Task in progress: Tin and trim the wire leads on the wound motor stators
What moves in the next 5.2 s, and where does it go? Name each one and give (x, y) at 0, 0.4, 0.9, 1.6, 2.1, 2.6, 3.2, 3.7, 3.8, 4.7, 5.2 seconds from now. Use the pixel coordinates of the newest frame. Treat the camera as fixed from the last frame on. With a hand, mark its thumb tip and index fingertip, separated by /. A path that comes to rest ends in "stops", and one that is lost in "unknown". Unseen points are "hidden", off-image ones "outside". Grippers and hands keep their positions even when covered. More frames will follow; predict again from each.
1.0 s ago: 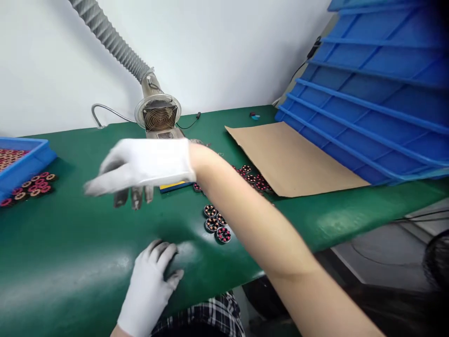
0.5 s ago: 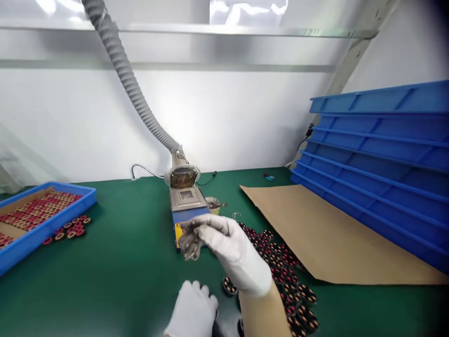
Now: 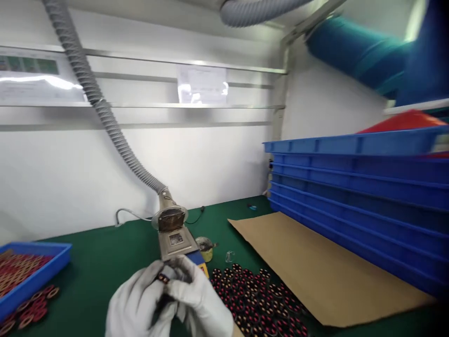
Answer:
motor stator with copper-colored windings: (163, 284) (158, 295) (161, 301) (162, 299) (156, 287) (151, 302) (149, 305) (154, 304) (151, 307) (154, 302) (147, 306)
right hand: (169, 288)/(167, 264) (156, 308)/(164, 283) (159, 314)/(159, 293) (180, 269)/(184, 266) (154, 294)/(154, 272) (161, 293)/(154, 283) (155, 299)/(148, 286) (163, 292)/(152, 291) (163, 296)/(151, 292) (160, 302)/(160, 280) (153, 316)/(154, 310)

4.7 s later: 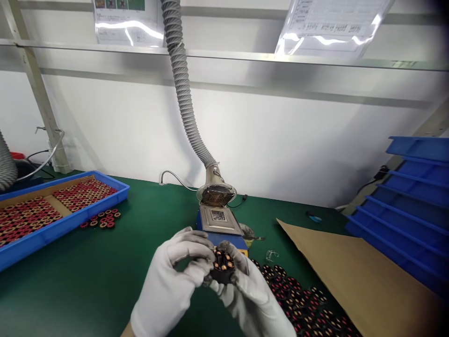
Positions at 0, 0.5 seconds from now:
left hand: (203, 260)/(214, 264) (203, 244)/(205, 240)
right hand: (230, 269)/(224, 246) (210, 273)/(222, 273)

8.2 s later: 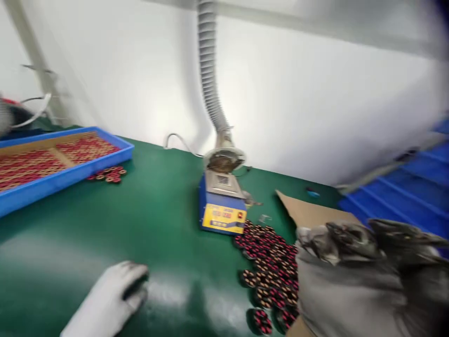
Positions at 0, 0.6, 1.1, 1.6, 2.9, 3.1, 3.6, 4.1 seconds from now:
motor stator with red windings: hidden (236, 251) (267, 209) (245, 217) (245, 206) (246, 205) (230, 211) (225, 205)
left hand: (142, 290)/(147, 274) (234, 248)/(238, 243) (253, 216)/(248, 182) (246, 220)/(248, 209) (230, 204)/(242, 207) (228, 205)/(230, 191) (217, 189)/(222, 190) (223, 207)/(233, 197)
right hand: (410, 250)/(360, 196) (408, 242)/(371, 229) (282, 212)/(267, 195) (246, 216)/(254, 214) (250, 209)/(238, 191) (262, 206)/(242, 193) (237, 209)/(232, 199) (233, 208)/(227, 196)

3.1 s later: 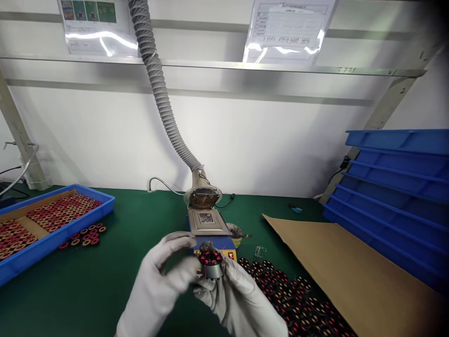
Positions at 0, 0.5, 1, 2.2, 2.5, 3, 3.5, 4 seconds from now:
motor stator with red windings: (210, 263) (202, 270) (197, 263) (205, 274) (208, 275) (201, 275) (208, 273) (202, 277)
left hand: (198, 263)/(197, 246) (184, 249)/(188, 248) (193, 266)/(200, 254) (185, 265)/(191, 265) (191, 271)/(199, 268) (197, 251)/(201, 248) (191, 258)/(187, 251) (188, 249)/(185, 235)
right hand: (223, 262)/(207, 248) (207, 266)/(204, 253) (205, 264)/(201, 249) (219, 274)/(206, 254) (224, 276)/(205, 256) (200, 279)/(203, 279) (199, 277)/(212, 280) (196, 284)/(207, 284)

